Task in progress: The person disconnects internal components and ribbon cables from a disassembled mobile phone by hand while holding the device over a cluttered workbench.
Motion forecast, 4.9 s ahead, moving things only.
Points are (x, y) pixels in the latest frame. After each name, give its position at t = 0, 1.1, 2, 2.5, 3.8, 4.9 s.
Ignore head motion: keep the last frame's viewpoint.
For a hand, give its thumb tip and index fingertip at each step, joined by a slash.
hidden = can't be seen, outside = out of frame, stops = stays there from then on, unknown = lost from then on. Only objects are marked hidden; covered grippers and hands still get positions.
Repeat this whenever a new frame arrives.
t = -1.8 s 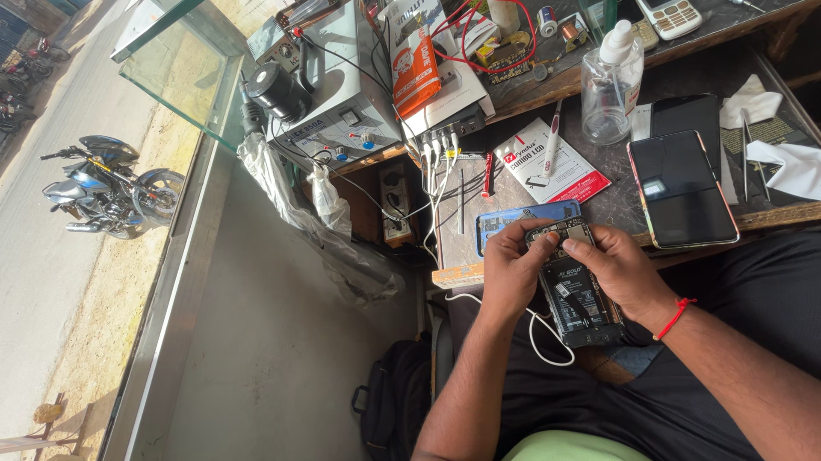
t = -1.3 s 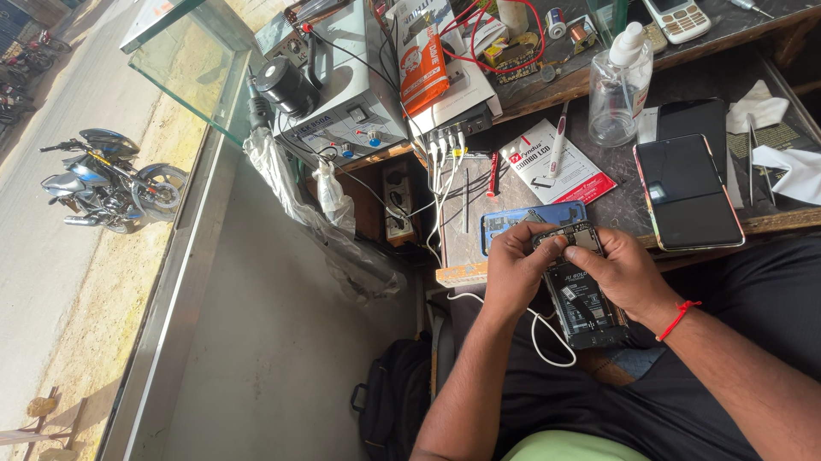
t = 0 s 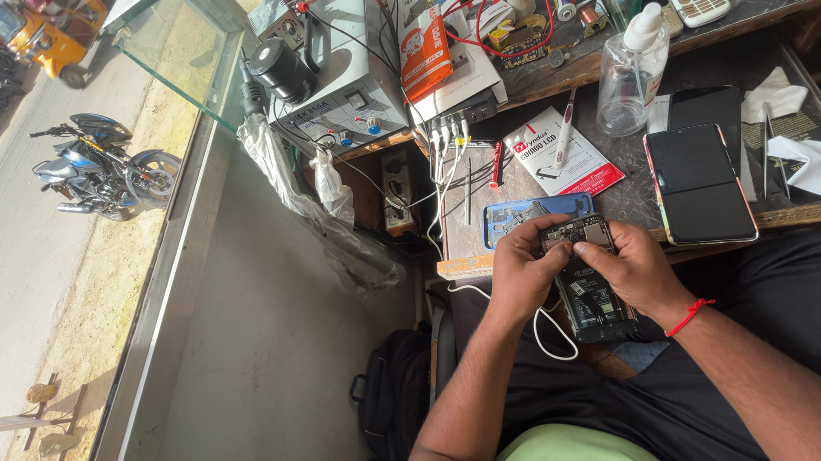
black motherboard cover plate: (517, 218) (517, 218) (517, 218) (517, 218) (537, 221) (581, 232)
left hand: (568, 245)/(568, 220) (568, 246)/(563, 214) (569, 241)/(566, 217) (559, 238)/(543, 202) (527, 228)/(514, 217) (584, 252)/(560, 204)
right hand: (580, 248)/(573, 251) (588, 245)/(574, 244) (582, 247)/(572, 247) (595, 233)/(584, 229) (601, 226)/(585, 230) (624, 212)/(597, 223)

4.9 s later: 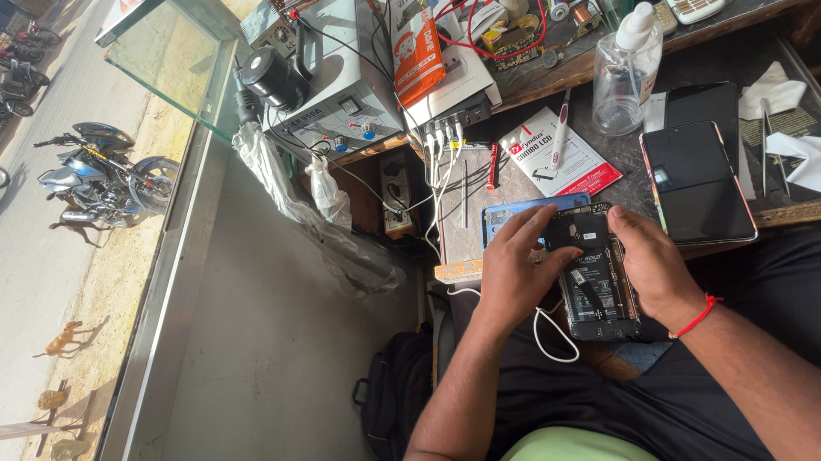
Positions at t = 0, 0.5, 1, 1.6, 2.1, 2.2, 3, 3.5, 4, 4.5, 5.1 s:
disassembled phone with exposed battery: (595, 273) (593, 276) (593, 277) (590, 278) (591, 281) (591, 281) (588, 294) (587, 279) (569, 273) (546, 252) (542, 253)
black motherboard cover plate: (576, 232) (577, 230) (577, 230) (573, 230) (573, 235) (573, 237) (571, 249) (572, 234) (561, 230) (536, 211) (534, 213)
left hand: (579, 252)/(554, 205) (584, 249)/(562, 209) (584, 251)/(556, 211) (578, 244)/(557, 212) (551, 238)/(556, 219) (552, 238)/(557, 219) (563, 239)/(558, 263) (556, 244)/(561, 248) (543, 237)/(551, 236) (518, 217)/(529, 219) (517, 217)/(527, 220)
right hand: (621, 210)/(594, 222) (598, 223)/(577, 230) (613, 217)/(587, 243) (601, 220)/(573, 235) (596, 222)/(572, 231) (594, 224)/(572, 232) (576, 251)/(564, 253) (600, 227)/(570, 232) (592, 232)/(576, 232) (738, 188)/(715, 154) (714, 207)/(717, 150)

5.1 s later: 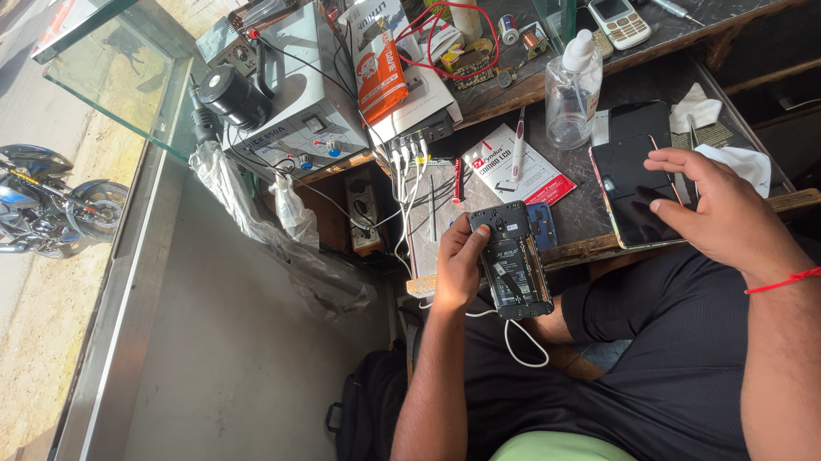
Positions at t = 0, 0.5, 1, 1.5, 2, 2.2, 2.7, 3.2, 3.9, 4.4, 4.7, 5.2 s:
disassembled phone with exposed battery: (511, 260) (509, 261) (510, 263) (510, 262) (511, 263) (510, 261) (521, 261) (534, 272) (534, 280) (569, 284) (588, 293) (585, 299)
black motherboard cover plate: (500, 222) (499, 223) (502, 225) (502, 224) (503, 225) (502, 225) (510, 223) (527, 232) (531, 239) (555, 239) (570, 246) (568, 254)
left hand: (484, 226)/(494, 229) (485, 227)/(494, 228) (486, 228)/(495, 230) (486, 228)/(495, 231) (487, 229)/(495, 232) (486, 228)/(495, 230) (496, 232)/(504, 229) (504, 242)/(515, 237) (513, 240)/(518, 227) (430, 221)/(424, 218) (477, 207)/(462, 195) (478, 195)/(480, 184)
right hand: (660, 209)/(658, 157) (654, 208)/(667, 147) (639, 205)/(662, 171) (594, 222)/(627, 144) (591, 223)/(626, 145) (613, 204)/(640, 151) (533, 260)/(525, 250) (555, 240)/(530, 243) (548, 253)/(534, 259) (576, 246)/(560, 219) (588, 257)/(572, 254) (581, 269)/(569, 267)

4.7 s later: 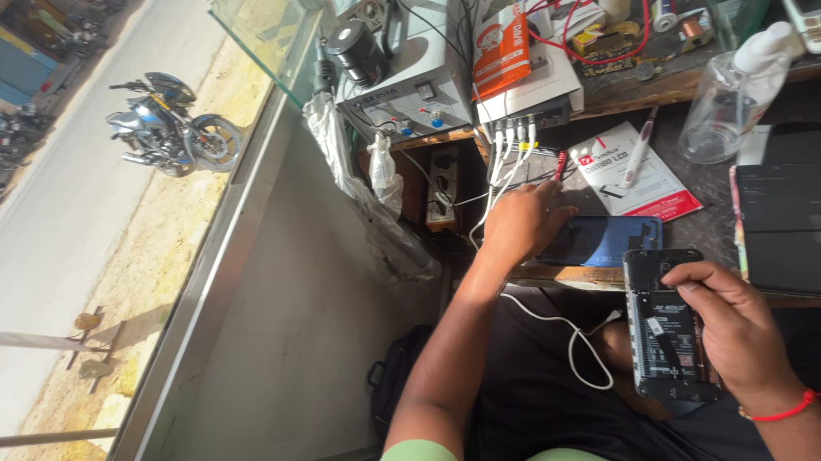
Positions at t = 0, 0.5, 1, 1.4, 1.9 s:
disassembled phone with exposed battery: (672, 325) (664, 330) (660, 326) (658, 325) (650, 342)
black motherboard cover plate: (663, 271) (654, 279) (646, 278) (651, 277) (634, 293)
small red screwdriver: (559, 168) (558, 165) (584, 166) (564, 170) (589, 233)
left hand: (567, 209)/(551, 193) (564, 197)/(568, 186) (586, 187)/(592, 173) (565, 172)/(544, 149) (590, 237)/(586, 218)
right hand: (682, 287)/(664, 280) (667, 298)/(652, 293) (671, 279)/(654, 296) (663, 290)/(654, 290) (637, 306)/(629, 310)

